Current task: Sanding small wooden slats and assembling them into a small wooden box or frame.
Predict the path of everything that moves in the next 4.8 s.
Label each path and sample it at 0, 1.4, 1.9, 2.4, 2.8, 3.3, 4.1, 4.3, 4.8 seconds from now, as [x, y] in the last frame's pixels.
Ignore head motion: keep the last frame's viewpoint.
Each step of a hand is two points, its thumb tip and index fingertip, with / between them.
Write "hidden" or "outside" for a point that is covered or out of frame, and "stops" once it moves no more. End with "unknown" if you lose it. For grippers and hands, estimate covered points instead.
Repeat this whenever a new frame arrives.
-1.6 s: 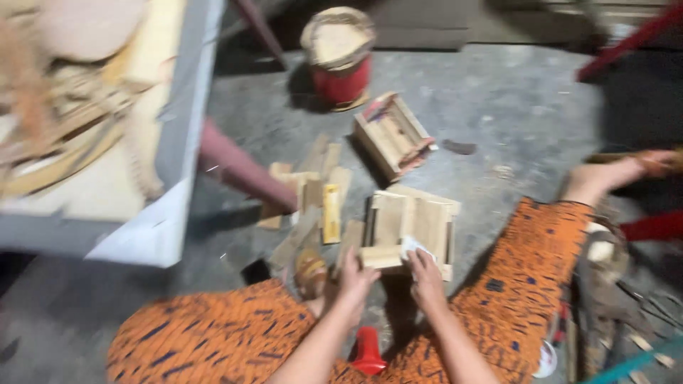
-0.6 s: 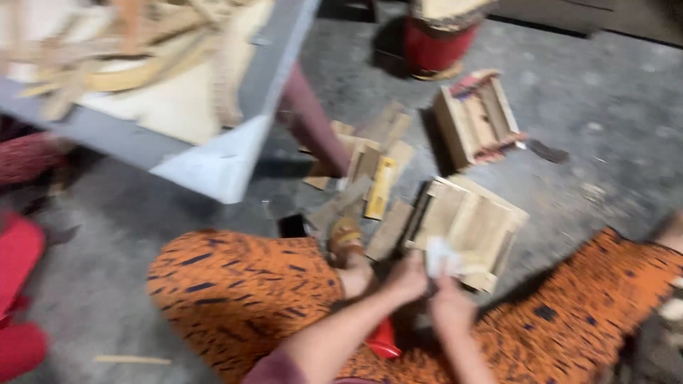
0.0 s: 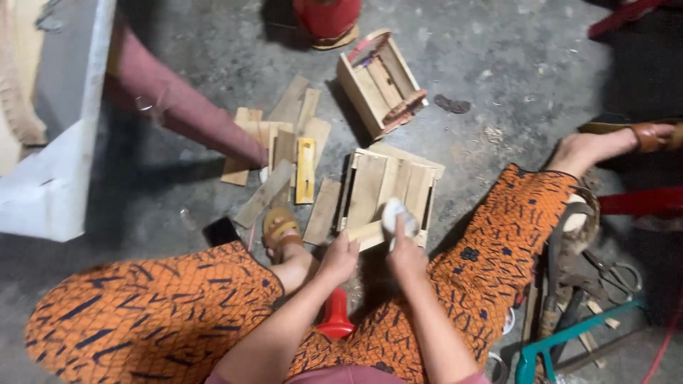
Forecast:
pale thin wooden slat: [379, 231] [375, 223] [386, 216] [373, 208] [370, 194] [381, 201] [373, 205] [384, 195] [380, 196]
white-backed sandpaper piece: [398, 219] [374, 222] [365, 225] [396, 216] [392, 224] [407, 201] [391, 187] [361, 199] [355, 196]
left hand: [356, 242]/[354, 241] [350, 245]/[346, 241] [353, 245]/[352, 230] [358, 227]/[352, 214] [357, 205]/[353, 191] [365, 217]/[357, 201] [352, 221]/[354, 216] [352, 218]/[353, 217] [358, 218]/[345, 208]
right hand: [400, 247]/[398, 217] [373, 254]/[372, 224] [365, 253]/[362, 221] [387, 246]/[393, 214] [387, 256]/[393, 220] [395, 239]/[406, 200] [392, 212]/[397, 182] [363, 219]/[363, 195] [352, 221]/[351, 192]

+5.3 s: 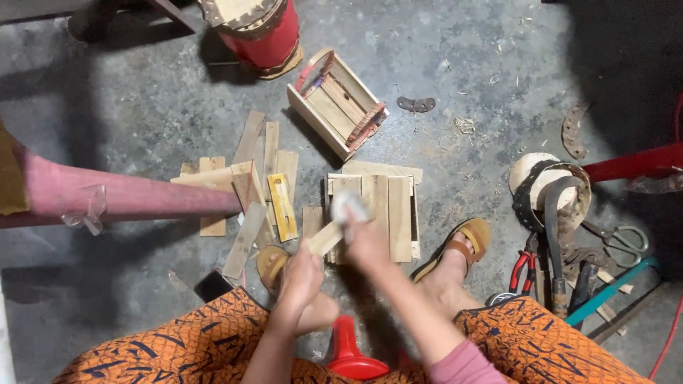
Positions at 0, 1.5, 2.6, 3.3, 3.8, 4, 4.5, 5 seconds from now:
pale thin wooden slat: [334, 231] hidden [313, 231] [346, 221] [354, 223] [349, 218] [358, 220] [343, 228]
white-backed sandpaper piece: [349, 209] [347, 212] [351, 214] [336, 233] [392, 199] [325, 232] [352, 221] [363, 211]
right hand: [348, 211]/[357, 200] [351, 245]/[346, 207] [342, 230]/[343, 210] [332, 268]/[337, 267] [386, 236]/[385, 200] [349, 247]/[328, 218] [365, 246]/[350, 220] [373, 243]/[361, 211]

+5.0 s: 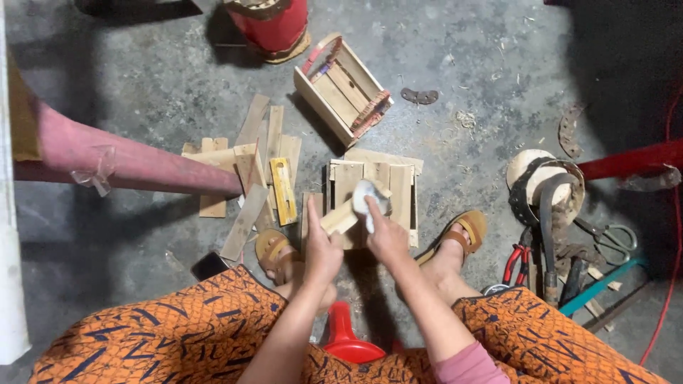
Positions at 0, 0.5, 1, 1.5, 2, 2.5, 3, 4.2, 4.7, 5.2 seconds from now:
pale thin wooden slat: [350, 212] [352, 211] [357, 207] [363, 212] [358, 204] [355, 217] [347, 229] [349, 223] [365, 218] [345, 213]
white-backed sandpaper piece: [368, 201] [337, 216] [338, 217] [342, 218] [345, 221] [359, 210] [364, 210] [345, 207] [384, 227] [371, 177]
left hand: [337, 236]/[309, 193] [327, 237]/[310, 200] [328, 239]/[317, 204] [333, 242]/[323, 209] [334, 242]/[331, 213] [336, 247]/[335, 223] [330, 249]/[331, 226] [327, 232]/[327, 218] [340, 240]/[344, 235] [329, 228]/[332, 223]
right hand: [376, 232]/[367, 201] [349, 245]/[344, 230] [345, 247]/[345, 245] [352, 238]/[348, 225] [352, 243]/[353, 219] [360, 244]/[360, 220] [362, 218]/[358, 229] [359, 232]/[347, 213] [374, 209]/[374, 203] [368, 209]/[367, 191]

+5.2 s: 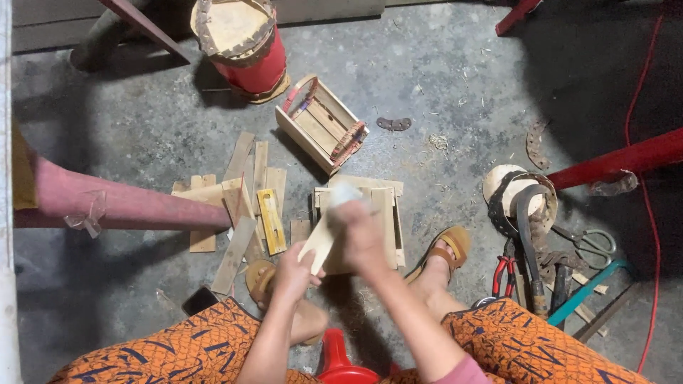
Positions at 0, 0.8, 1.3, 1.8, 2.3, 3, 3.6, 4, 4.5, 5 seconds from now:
pale thin wooden slat: [324, 234] [284, 200] [281, 203] [276, 209] [269, 218] stops
white-backed sandpaper piece: [344, 196] [370, 214] [379, 225] hidden hidden hidden [369, 230] stops
slatted wooden frame with red hoops: [321, 125] [321, 125] [317, 153] [331, 194] [347, 241] [323, 240] [317, 250] [293, 243] [283, 258] [282, 255]
left hand: [311, 250]/[314, 245] [291, 212]/[270, 199] [300, 185]/[293, 176] [305, 232]/[297, 209] [317, 277]/[295, 226] [300, 254]/[297, 239] [290, 239]/[289, 225] [305, 255]/[301, 233] [322, 310]/[333, 295] [337, 308]/[331, 276]
right hand: [343, 227]/[341, 210] [360, 232]/[361, 212] [372, 221]/[376, 197] [372, 230]/[377, 190] [369, 237]/[365, 241] [366, 231]/[360, 204] [342, 249]/[352, 204] [335, 255]/[337, 212] [348, 280]/[340, 251] [342, 280]/[339, 249]

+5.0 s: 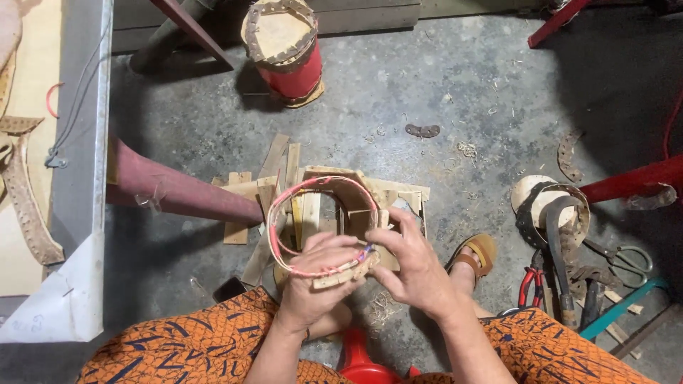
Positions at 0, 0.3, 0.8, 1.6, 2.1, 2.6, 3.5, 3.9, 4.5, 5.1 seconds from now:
slatted wooden frame with red hoops: [326, 226] [317, 232] [324, 242] [326, 230] [324, 234] [332, 239] [333, 247] [322, 241] [313, 229] [324, 239]
wooden slat with dark slot: hidden hidden [357, 247] [372, 237] [375, 234] [368, 253] [368, 258] [388, 254] [390, 268] [393, 260]
left hand: [367, 286]/[362, 255] [327, 240]/[319, 223] [333, 236]/[339, 240] [358, 256]/[362, 235] [354, 250]/[360, 233] [347, 244]/[355, 252] [346, 237]/[348, 243] [305, 213]/[306, 209] [258, 210]/[264, 201] [305, 213]/[299, 198]
right hand: [370, 262]/[370, 233] [357, 253]/[361, 217] [350, 256]/[362, 222] [359, 253]/[376, 221] [365, 244]/[370, 216] [350, 244]/[376, 226] [351, 236]/[370, 219] [404, 206]/[410, 199] [404, 283]/[408, 290] [422, 217]/[430, 203]

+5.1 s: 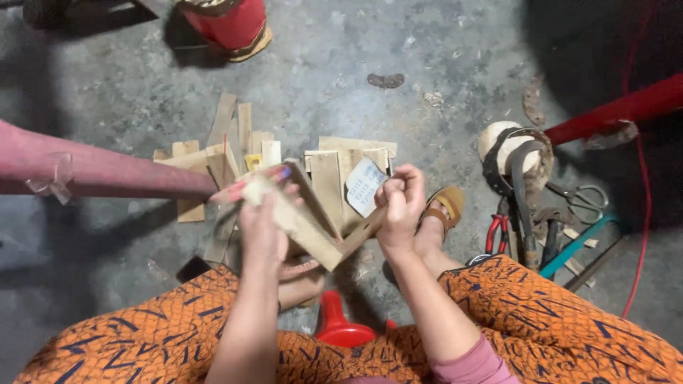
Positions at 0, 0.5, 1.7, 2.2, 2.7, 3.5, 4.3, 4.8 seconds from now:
slatted wooden frame with red hoops: [291, 213] [297, 202] [314, 197] [312, 199] [308, 193] [325, 188] [320, 212] [324, 242]
wooden slat with dark slot: [365, 229] [361, 195] [353, 194] [377, 175] [302, 241] [470, 158] [431, 156] [431, 156]
left hand: [268, 187]/[260, 171] [330, 229]/[323, 233] [336, 243]/[326, 242] [333, 229]/[325, 231] [332, 222]/[329, 227] [334, 236]/[334, 237] [284, 189]/[288, 181] [323, 227]/[318, 244]
right hand: [392, 183]/[401, 167] [362, 170]/[376, 147] [344, 215]/[355, 170] [351, 182]/[352, 189] [323, 213]/[316, 205] [463, 150]/[472, 148] [334, 219]/[328, 179] [337, 228]/[321, 204]

